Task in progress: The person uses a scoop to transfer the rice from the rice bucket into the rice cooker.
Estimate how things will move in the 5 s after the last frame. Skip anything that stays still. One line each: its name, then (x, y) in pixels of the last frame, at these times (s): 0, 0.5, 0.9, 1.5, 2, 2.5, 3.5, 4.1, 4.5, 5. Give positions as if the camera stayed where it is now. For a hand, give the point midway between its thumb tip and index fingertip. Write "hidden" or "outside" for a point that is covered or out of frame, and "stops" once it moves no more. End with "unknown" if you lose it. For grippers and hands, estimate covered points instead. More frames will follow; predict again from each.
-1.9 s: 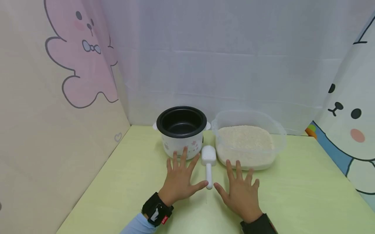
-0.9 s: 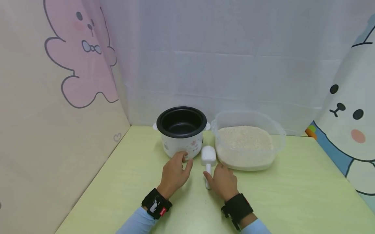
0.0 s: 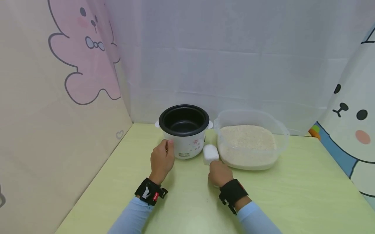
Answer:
white plastic rice scoop: (212, 157) (211, 159) (212, 160) (215, 163) (217, 165) (217, 160) (243, 115) (256, 122) (262, 124) (259, 129)
left hand: (170, 144) (160, 135) (155, 132) (158, 126) stops
right hand: (212, 174) (214, 175) (217, 176) (222, 175) (225, 174) (225, 171) (247, 124) (258, 134) (263, 138) (263, 142)

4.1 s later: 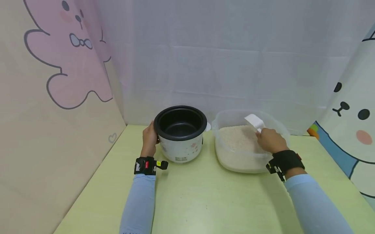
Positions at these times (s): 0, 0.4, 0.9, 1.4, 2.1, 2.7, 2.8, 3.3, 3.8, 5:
white plastic rice scoop: (257, 124) (263, 126) (259, 131) (255, 135) (251, 139) (245, 143) (244, 143) (241, 144) (239, 142) (241, 126)
right hand: (258, 136) (264, 140) (263, 144) (260, 146) (252, 149) (248, 149) (247, 149) (247, 149) (244, 145) (248, 133)

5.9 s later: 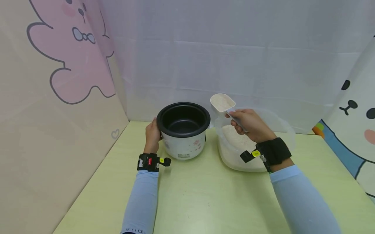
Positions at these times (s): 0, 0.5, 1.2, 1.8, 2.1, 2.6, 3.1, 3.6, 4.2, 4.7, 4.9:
white plastic rice scoop: (224, 106) (215, 103) (210, 104) (209, 104) (208, 104) (205, 105) (205, 104) (205, 106) (205, 107) (205, 104) (204, 104)
right hand: (227, 115) (217, 114) (210, 114) (209, 115) (209, 115) (205, 116) (205, 115) (205, 116) (206, 119) (206, 115) (206, 115)

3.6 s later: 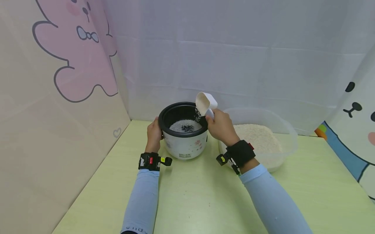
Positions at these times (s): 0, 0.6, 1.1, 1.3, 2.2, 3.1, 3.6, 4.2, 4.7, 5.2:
white plastic rice scoop: (207, 106) (207, 108) (207, 105) (206, 105) (202, 107) (200, 107) (200, 109) (220, 105) (240, 112) (256, 121)
right hand: (207, 116) (208, 119) (208, 115) (208, 116) (206, 120) (205, 121) (207, 119) (225, 118) (245, 125) (260, 134)

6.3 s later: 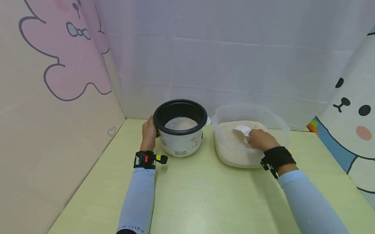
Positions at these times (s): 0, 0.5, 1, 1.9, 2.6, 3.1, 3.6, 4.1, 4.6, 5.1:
white plastic rice scoop: (244, 133) (241, 136) (238, 137) (235, 138) (233, 136) (231, 133) (231, 129) (232, 124) (242, 114) (239, 106)
right hand: (249, 142) (246, 143) (246, 143) (240, 145) (240, 141) (240, 139) (240, 136) (241, 131) (248, 122) (242, 113)

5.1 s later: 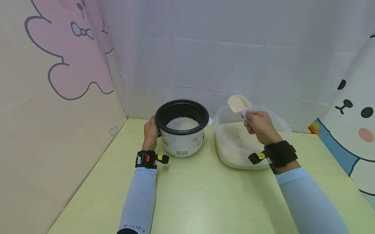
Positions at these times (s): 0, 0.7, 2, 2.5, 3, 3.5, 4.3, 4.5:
white plastic rice scoop: (241, 107) (220, 103) (210, 102) (208, 102) (202, 103) (200, 104) stops
right hand: (244, 114) (222, 113) (211, 112) (209, 112) (205, 114) stops

